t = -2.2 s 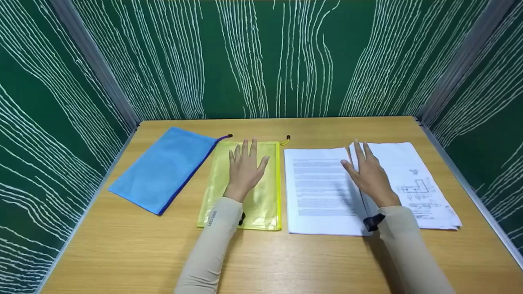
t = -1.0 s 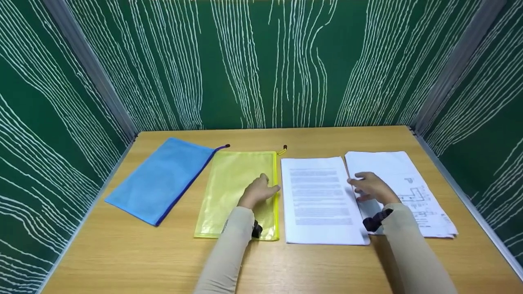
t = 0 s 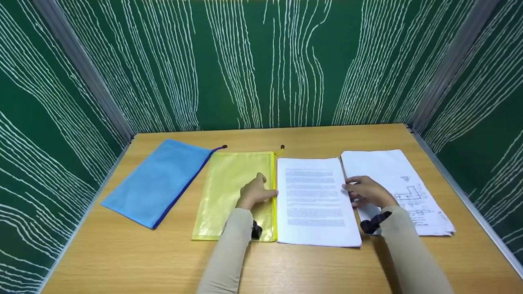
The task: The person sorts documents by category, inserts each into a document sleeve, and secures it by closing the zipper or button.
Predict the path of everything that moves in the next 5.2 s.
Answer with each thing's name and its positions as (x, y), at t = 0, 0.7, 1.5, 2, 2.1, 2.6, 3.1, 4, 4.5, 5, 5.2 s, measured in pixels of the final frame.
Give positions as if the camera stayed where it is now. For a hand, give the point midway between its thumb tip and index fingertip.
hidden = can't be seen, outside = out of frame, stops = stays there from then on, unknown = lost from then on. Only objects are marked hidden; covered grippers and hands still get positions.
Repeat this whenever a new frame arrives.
stack of printed text pages: (314, 200) (313, 200) (316, 193) (317, 185) (316, 185) (312, 186) (309, 189) (306, 187) (302, 189) (298, 190) (294, 191)
right hand: (354, 183) (355, 185) (357, 182) (358, 178) (358, 178) (354, 178) (351, 179) (348, 172) (343, 175) (339, 178) (336, 179)

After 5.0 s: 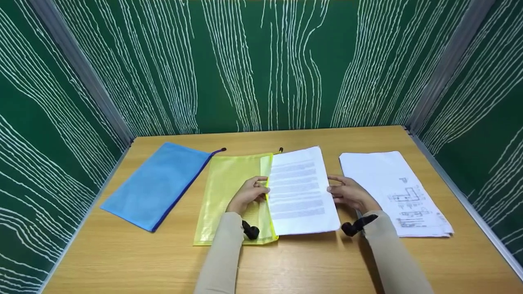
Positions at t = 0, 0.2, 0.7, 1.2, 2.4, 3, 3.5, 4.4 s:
stack of printed text pages: (296, 193) (293, 193) (287, 192) (284, 193) (275, 194) (271, 194) (268, 195) (261, 195)
right hand: (337, 180) (334, 181) (329, 182) (326, 183) (316, 185) (312, 187) (308, 186) (302, 186)

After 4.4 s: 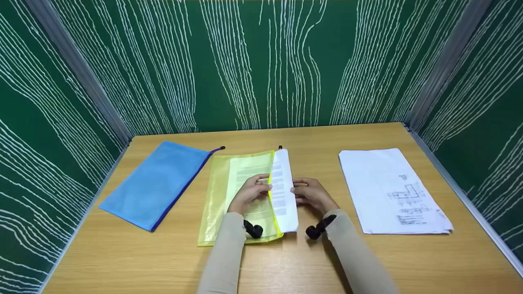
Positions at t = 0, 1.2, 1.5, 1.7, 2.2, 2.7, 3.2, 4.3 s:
stack of printed text pages: (261, 194) (255, 194) (253, 194) (252, 194) (249, 195) (246, 196) stops
right hand: (301, 184) (294, 185) (293, 186) (291, 185) (289, 187) (287, 188) (287, 190) (297, 184)

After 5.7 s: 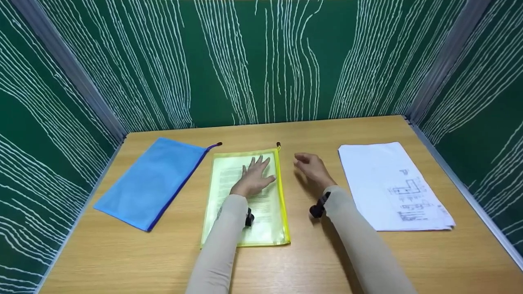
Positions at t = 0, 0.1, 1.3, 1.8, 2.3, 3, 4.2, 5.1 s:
right hand: (306, 157) (305, 156) (291, 147) (291, 148) (298, 151) (304, 152) (301, 163) (304, 169)

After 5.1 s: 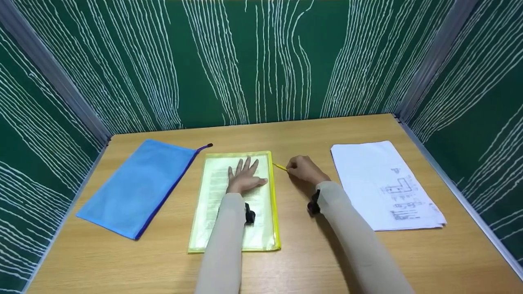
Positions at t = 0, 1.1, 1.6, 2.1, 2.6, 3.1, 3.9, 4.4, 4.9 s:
right hand: (298, 169) (299, 178) (300, 181) (301, 184) (303, 189) (305, 193) (310, 203) (311, 207) (314, 213)

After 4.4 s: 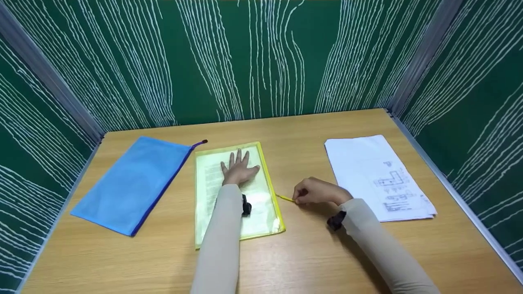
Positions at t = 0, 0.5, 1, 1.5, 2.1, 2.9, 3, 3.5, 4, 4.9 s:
right hand: (306, 201) (308, 206) (312, 211) (314, 217) (318, 223) (322, 234) (321, 234) (322, 232) (322, 230) (306, 207)

